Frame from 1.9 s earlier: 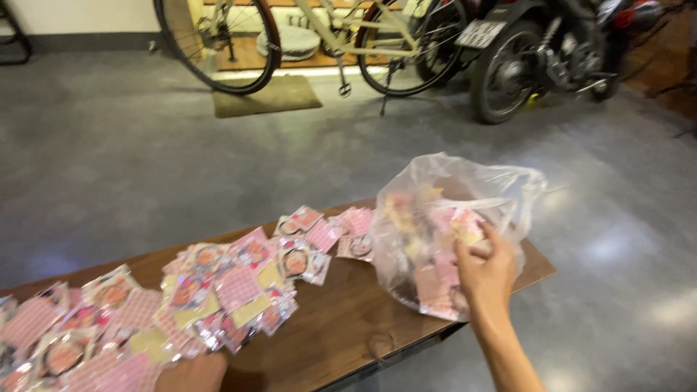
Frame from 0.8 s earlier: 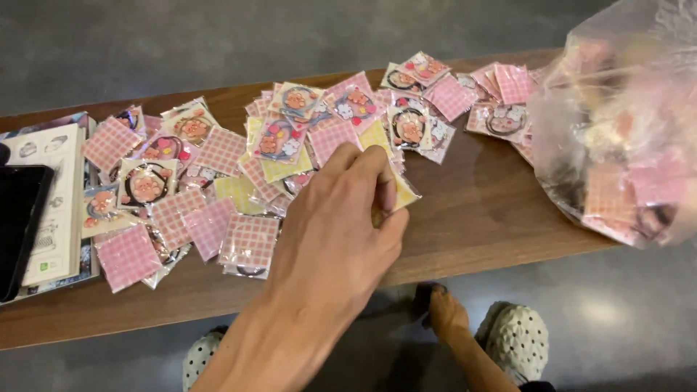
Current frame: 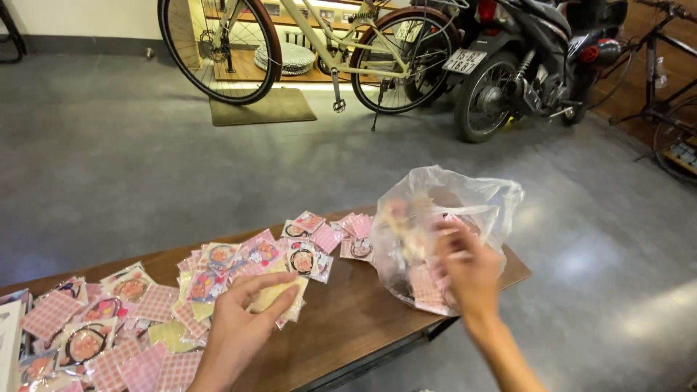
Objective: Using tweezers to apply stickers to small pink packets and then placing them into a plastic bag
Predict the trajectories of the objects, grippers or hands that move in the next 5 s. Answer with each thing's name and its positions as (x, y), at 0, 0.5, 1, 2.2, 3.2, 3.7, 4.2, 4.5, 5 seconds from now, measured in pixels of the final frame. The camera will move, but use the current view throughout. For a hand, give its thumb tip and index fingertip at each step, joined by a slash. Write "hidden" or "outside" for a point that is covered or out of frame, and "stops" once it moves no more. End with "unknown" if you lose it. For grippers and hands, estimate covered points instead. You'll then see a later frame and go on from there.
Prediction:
yellow gingham packet: (281, 296) (308, 289) (298, 287) (317, 275) (318, 286) (310, 279) (314, 283) (305, 284) (310, 279)
pink hair tie: hidden hidden hidden hidden hidden hidden hidden (351, 265) (377, 283)
left hand: (296, 292)/(296, 277) (315, 293)/(300, 253) (304, 292)/(292, 274) (316, 292)/(316, 279) (308, 283)/(309, 276) (300, 280)/(300, 283) (304, 284)/(303, 293) (298, 286)/(287, 260) (305, 283)/(299, 283)
right hand: (434, 244)/(432, 243) (449, 232)/(451, 221) (318, 296)/(325, 262) (323, 298)/(325, 280) (339, 277)/(339, 278) (350, 267)/(348, 266) (332, 274)/(322, 282) (361, 251)/(351, 253) (373, 243)/(383, 265)

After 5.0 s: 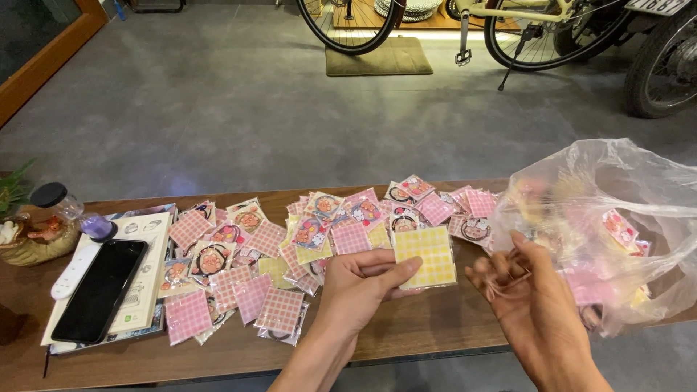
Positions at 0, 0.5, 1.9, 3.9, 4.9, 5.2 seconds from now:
yellow gingham packet: (424, 258) (440, 271) (424, 278) hidden hidden hidden
peach-pink gingham packet: (280, 310) (280, 310) (280, 310) hidden (418, 272) (418, 275)
peach-pink gingham packet: (282, 332) (282, 332) hidden hidden (388, 277) (387, 277)
left hand: (419, 262)/(409, 260) (431, 271)/(435, 270) (413, 249)/(380, 286) (338, 303)/(347, 295) (401, 265)/(387, 272) (401, 265)/(388, 274)
right hand: (511, 235)/(520, 266) (458, 250)/(448, 255) (447, 264)/(442, 262) outside (456, 272)/(447, 262) (456, 259)/(437, 270)

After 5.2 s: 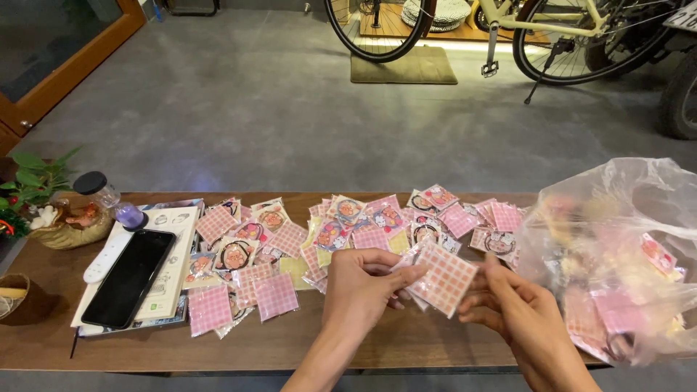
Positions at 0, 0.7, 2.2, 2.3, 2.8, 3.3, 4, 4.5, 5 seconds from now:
peach-pink gingham packet: (443, 279) (466, 266) (429, 275) (430, 276) (434, 278) (443, 285) (444, 275) stops
peach-pink gingham packet: (414, 278) (396, 322) (390, 332) stops
left hand: (427, 267)/(414, 274) (407, 337)/(391, 313) (436, 271)/(428, 251) (439, 278)/(429, 251) (439, 283)/(437, 253) (441, 283)/(445, 264) (438, 277)/(429, 253) stops
right hand: (483, 266)/(461, 276) (473, 286)/(487, 254) (445, 297)/(450, 259) (447, 296)/(450, 262) (456, 293)/(453, 265) (465, 286)/(465, 272) (491, 265)/(496, 254) (487, 262)/(459, 257) (499, 267)/(465, 257)

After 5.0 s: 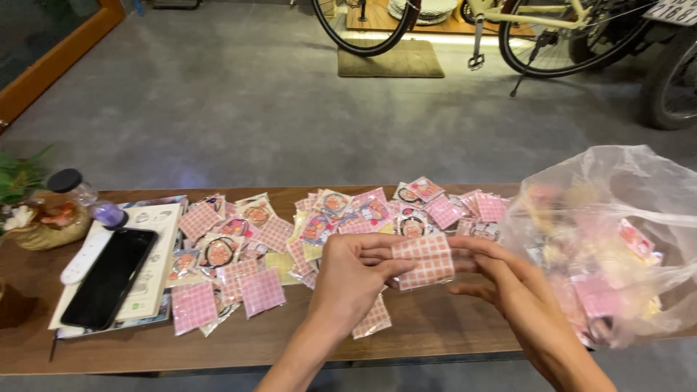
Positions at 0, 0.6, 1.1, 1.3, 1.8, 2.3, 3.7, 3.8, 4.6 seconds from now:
peach-pink gingham packet: (423, 261) (420, 258) (418, 250) (423, 252) (438, 266) (442, 270) (429, 274) (433, 272) (437, 274)
dark brown hair tie: hidden (468, 243) (517, 266) (518, 257) (500, 267) (496, 271) (497, 274) (499, 273) (503, 268)
left hand: (418, 262)/(411, 241) (415, 259)/(406, 234) (416, 253)/(418, 243) (414, 249)/(402, 270) (432, 266)/(438, 266) (438, 271)/(432, 282) (423, 247)/(428, 263) (419, 240)/(435, 253) (424, 257)/(427, 261)
right hand: (479, 253)/(447, 245) (487, 239)/(476, 241) (503, 231)/(526, 264) (480, 240)/(517, 274) (465, 248)/(456, 250) (455, 251)/(449, 258) (453, 254)/(442, 265) (455, 255)/(445, 262) (458, 249)/(451, 261)

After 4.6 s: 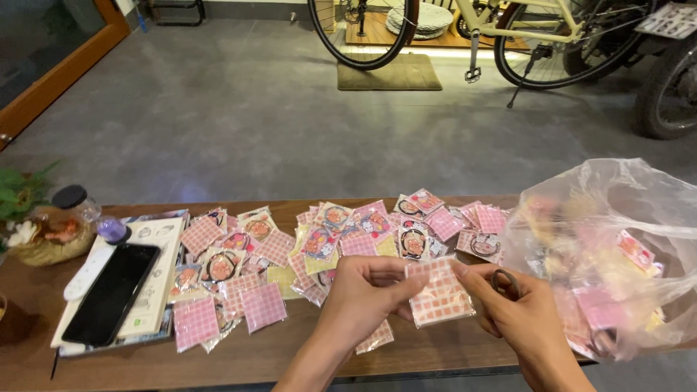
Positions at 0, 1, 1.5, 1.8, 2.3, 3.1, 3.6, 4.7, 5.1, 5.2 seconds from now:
peach-pink gingham packet: (439, 292) (435, 279) (411, 260) (409, 274) (420, 263) (644, 251) (650, 242) hidden hidden hidden
peach-pink gingham packet: (376, 336) (376, 336) (376, 336) (376, 336) (376, 336) (376, 336) (433, 337) (438, 306) (416, 285) (412, 288)
dark brown hair tie: (504, 285) hidden hidden (412, 271) (417, 260) (634, 250) hidden hidden hidden hidden
left hand: (426, 276)/(429, 279) (415, 320)/(433, 287) (411, 273)/(417, 275) (418, 280)/(421, 283) (413, 263)/(425, 259) (369, 359)/(359, 310) (375, 339)/(366, 328) (443, 296)/(440, 304) (420, 276)/(418, 263) (421, 277)/(418, 264)
right hand: (459, 267)/(452, 279) (467, 260)/(417, 267) (462, 263)/(418, 261) (458, 265)/(413, 257) (461, 280)/(449, 271) (630, 260)/(632, 270) (659, 256)/(647, 255) (456, 278)/(450, 277) (443, 287)/(446, 276) (438, 293)/(438, 275)

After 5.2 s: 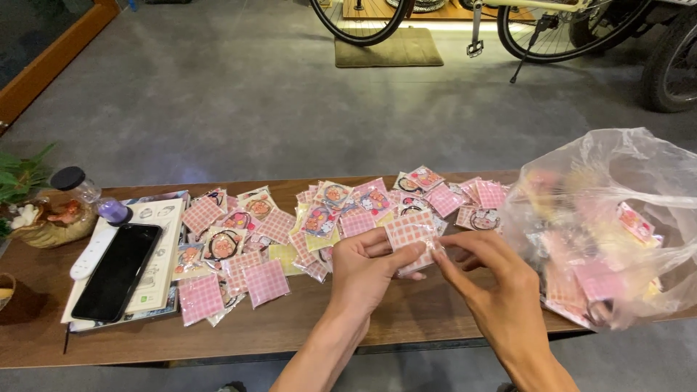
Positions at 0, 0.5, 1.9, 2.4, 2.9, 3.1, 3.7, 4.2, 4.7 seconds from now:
peach-pink gingham packet: (413, 241) (416, 246) (435, 262) (439, 260) (438, 252) (436, 250) (435, 250) (422, 240) (435, 237)
dark hair tie: hidden hidden hidden hidden hidden hidden (464, 237) (506, 262) (504, 264)
left hand: (422, 246)/(419, 235) (423, 248)/(427, 245) (432, 266)/(439, 257) (434, 258)/(432, 266) (436, 257)/(434, 266) (436, 256)/(436, 252) (431, 256)/(430, 238) (428, 258)/(420, 234) (432, 244)/(435, 249)
right hand: (439, 261)/(439, 245) (434, 273)/(437, 245) (466, 254)/(466, 244) (477, 242)/(476, 239) (483, 240)/(482, 236) (476, 235)/(458, 227) (477, 233)/(465, 241) (499, 227)/(515, 248) (456, 246)/(450, 250)

